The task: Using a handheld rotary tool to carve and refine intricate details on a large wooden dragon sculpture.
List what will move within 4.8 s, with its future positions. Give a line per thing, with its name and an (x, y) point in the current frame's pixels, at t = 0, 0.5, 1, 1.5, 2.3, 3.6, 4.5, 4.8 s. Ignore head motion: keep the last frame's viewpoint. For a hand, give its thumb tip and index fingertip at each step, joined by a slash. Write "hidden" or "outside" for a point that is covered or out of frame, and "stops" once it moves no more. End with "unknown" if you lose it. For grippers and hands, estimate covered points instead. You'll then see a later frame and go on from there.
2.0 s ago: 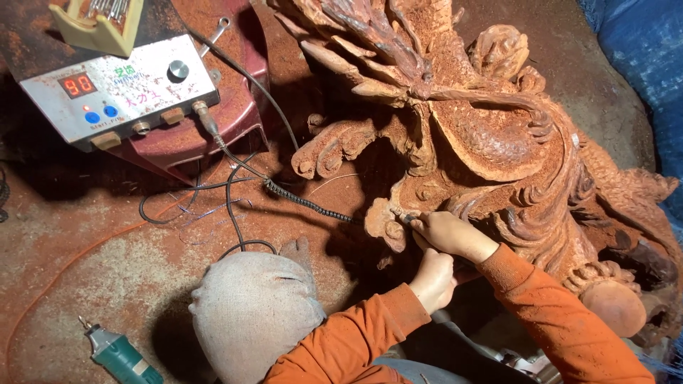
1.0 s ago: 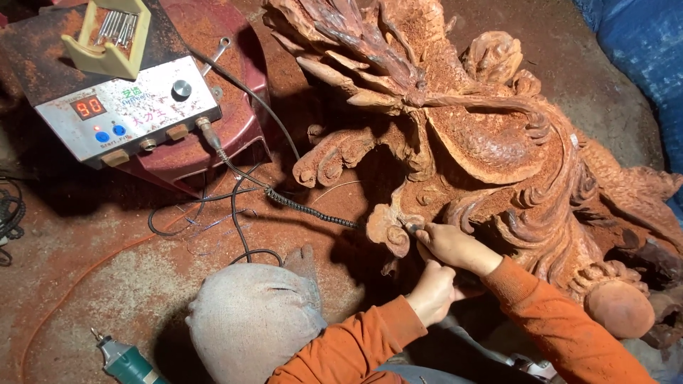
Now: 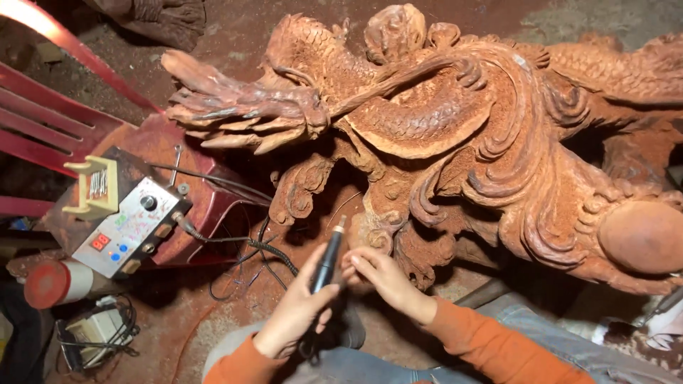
black rotary carving handpiece: (323, 271) (332, 227) (358, 225) (366, 218) (376, 284) (408, 269) (412, 259) (414, 258)
left hand: (340, 292)/(329, 240) (345, 245)/(339, 206) (358, 243)/(366, 214) (368, 223)/(376, 207) (387, 300)/(368, 253) (418, 285)/(387, 250) (420, 271)/(385, 243) (421, 273)/(389, 241)
right hand: (355, 261)/(345, 259) (349, 265)/(346, 256) (370, 219)/(350, 217) (382, 211)/(364, 207) (373, 263)/(366, 279) (399, 243)/(403, 265) (401, 233)/(407, 255) (405, 232)/(412, 257)

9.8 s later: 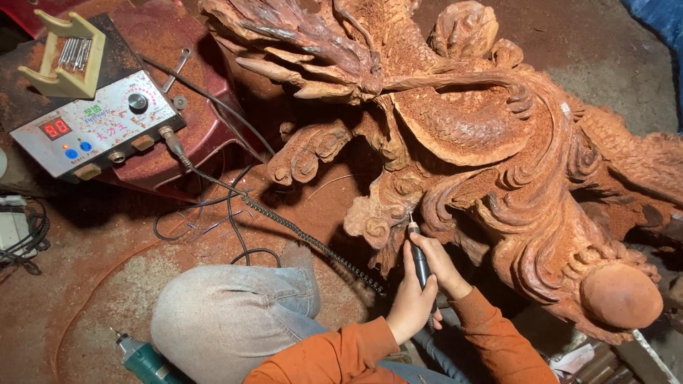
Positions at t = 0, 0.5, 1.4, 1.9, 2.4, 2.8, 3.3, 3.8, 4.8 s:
black rotary carving handpiece: (420, 265) (418, 266) (415, 250) (411, 250) (403, 254) (344, 229) (352, 216) (346, 217) (352, 219)
left hand: (432, 281)/(404, 241) (431, 281)/(401, 244) (423, 266)/(401, 223) (420, 264)/(398, 224) (412, 266)/(391, 224) (352, 239)/(359, 214) (350, 224)/(362, 208) (349, 227)/(355, 208) (354, 228)/(361, 210)
right hand: (415, 236)/(411, 257) (412, 237)/(409, 259) (419, 221)/(412, 246) (411, 221)/(402, 242) (403, 224)/(394, 242) (364, 212)/(355, 221) (373, 204)/(363, 208) (368, 203)/(355, 202) (378, 207)/(360, 202)

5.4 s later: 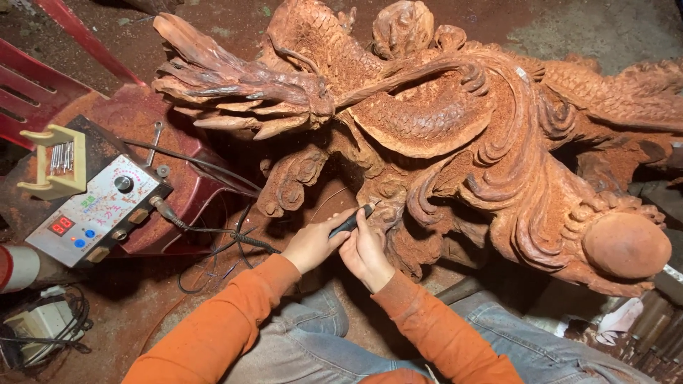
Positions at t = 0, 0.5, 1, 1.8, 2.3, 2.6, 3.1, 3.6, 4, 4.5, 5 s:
right hand: (365, 206)/(350, 207) (363, 204)/(348, 206) (363, 206)/(348, 208) (363, 211)/(355, 209) (358, 221)/(344, 222) (363, 216)/(346, 215) (353, 215)/(340, 219) (356, 215)/(342, 217) (358, 210)/(347, 212) (356, 205)/(344, 214) (352, 211)/(338, 216)

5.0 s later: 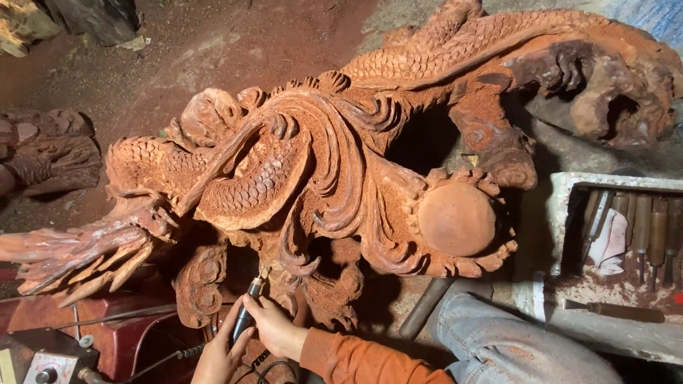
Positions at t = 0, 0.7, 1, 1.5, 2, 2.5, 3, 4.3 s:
black rotary carving handpiece: (244, 315) (244, 316) (243, 319) (229, 317) (234, 312) (242, 310) (236, 311) (234, 311)
left hand: (251, 333)/(241, 300) (250, 337)/(238, 303) (246, 338)/(243, 300) (223, 332)/(224, 306) (226, 328)/(231, 301) (235, 323)/(238, 297) stops
right hand: (247, 297)/(241, 306) (247, 299)/(240, 307) (248, 301)/(242, 308) (238, 302)/(242, 303) (247, 293)/(248, 300) (256, 288)/(255, 295) (244, 289)/(246, 298) (242, 290)/(244, 298)

